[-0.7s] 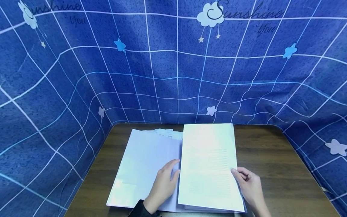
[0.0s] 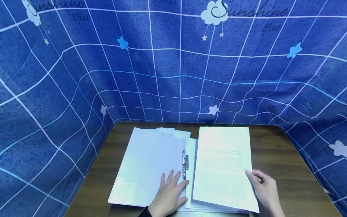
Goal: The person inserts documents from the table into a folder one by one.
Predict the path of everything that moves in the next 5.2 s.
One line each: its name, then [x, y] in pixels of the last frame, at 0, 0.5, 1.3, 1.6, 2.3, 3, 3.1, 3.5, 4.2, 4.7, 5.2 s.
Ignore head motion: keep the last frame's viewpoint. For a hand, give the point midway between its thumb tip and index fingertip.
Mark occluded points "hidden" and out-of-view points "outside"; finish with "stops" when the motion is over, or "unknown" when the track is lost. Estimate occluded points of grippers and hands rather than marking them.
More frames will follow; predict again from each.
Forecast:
printed text sheet: [224, 166] [230, 167] [236, 169] [235, 169] [223, 167] [216, 168] [215, 168] [213, 168] [210, 169] stops
right hand: [243, 172] [251, 173] [258, 175] [256, 174] [243, 170] [235, 169] [235, 169] [232, 169] [229, 169] stops

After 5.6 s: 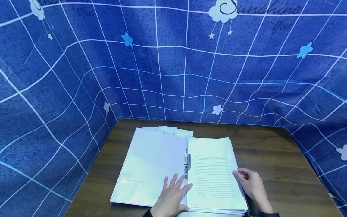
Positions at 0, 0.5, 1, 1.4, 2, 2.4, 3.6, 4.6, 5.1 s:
technical drawing sheet: [171, 128] [171, 128] [171, 128] [171, 128] [171, 128] [171, 128] [171, 128] [171, 128] [163, 130]
right hand: [233, 172] [234, 172] [212, 179] [207, 185] [206, 186] stops

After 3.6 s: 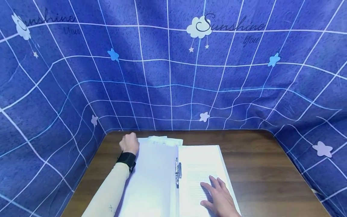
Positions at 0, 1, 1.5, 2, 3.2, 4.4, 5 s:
technical drawing sheet: [152, 139] [152, 139] [145, 137] [143, 137] [138, 130] [135, 117] [144, 112]
left hand: [132, 138] [134, 141] [135, 139] [129, 137] [122, 129] [111, 109] [117, 106]

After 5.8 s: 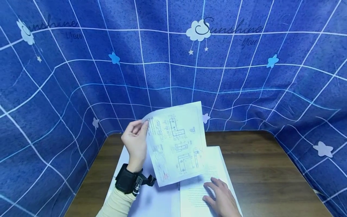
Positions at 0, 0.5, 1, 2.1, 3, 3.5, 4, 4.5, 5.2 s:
technical drawing sheet: [176, 144] [185, 156] [190, 165] [201, 166] [220, 171] [223, 173] [218, 174] [209, 174] [203, 178]
left hand: [142, 121] [151, 129] [157, 136] [169, 149] [181, 196] [181, 201] stops
right hand: [200, 192] [217, 170] [213, 171] [221, 173] [239, 178] [243, 179] [238, 179] [228, 179] [222, 181]

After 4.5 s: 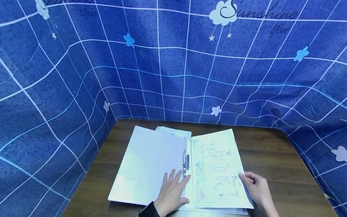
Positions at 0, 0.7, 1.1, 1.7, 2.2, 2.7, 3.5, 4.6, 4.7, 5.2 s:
technical drawing sheet: [217, 168] [210, 171] stops
left hand: [186, 189] [188, 190] [188, 189] [188, 190] [188, 190] [188, 191] [188, 190] [176, 153] [173, 149] [159, 133]
right hand: [237, 175] [230, 176] [230, 177] [230, 177] [235, 175] [216, 177] [207, 186] stops

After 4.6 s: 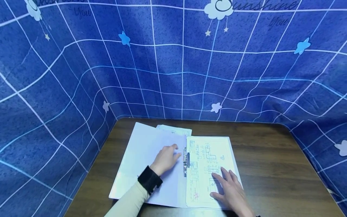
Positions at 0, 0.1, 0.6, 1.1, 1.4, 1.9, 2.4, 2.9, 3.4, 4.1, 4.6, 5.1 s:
technical drawing sheet: [176, 130] [176, 130] [176, 130] [176, 130] [176, 130] [175, 131] [174, 131] [174, 131] [174, 127] [172, 118] [179, 108] [185, 115]
left hand: [176, 151] [173, 147] [158, 132] [155, 129] [156, 128] [157, 129] [153, 126] [154, 128] [155, 121] [161, 105] [160, 95] [160, 92]

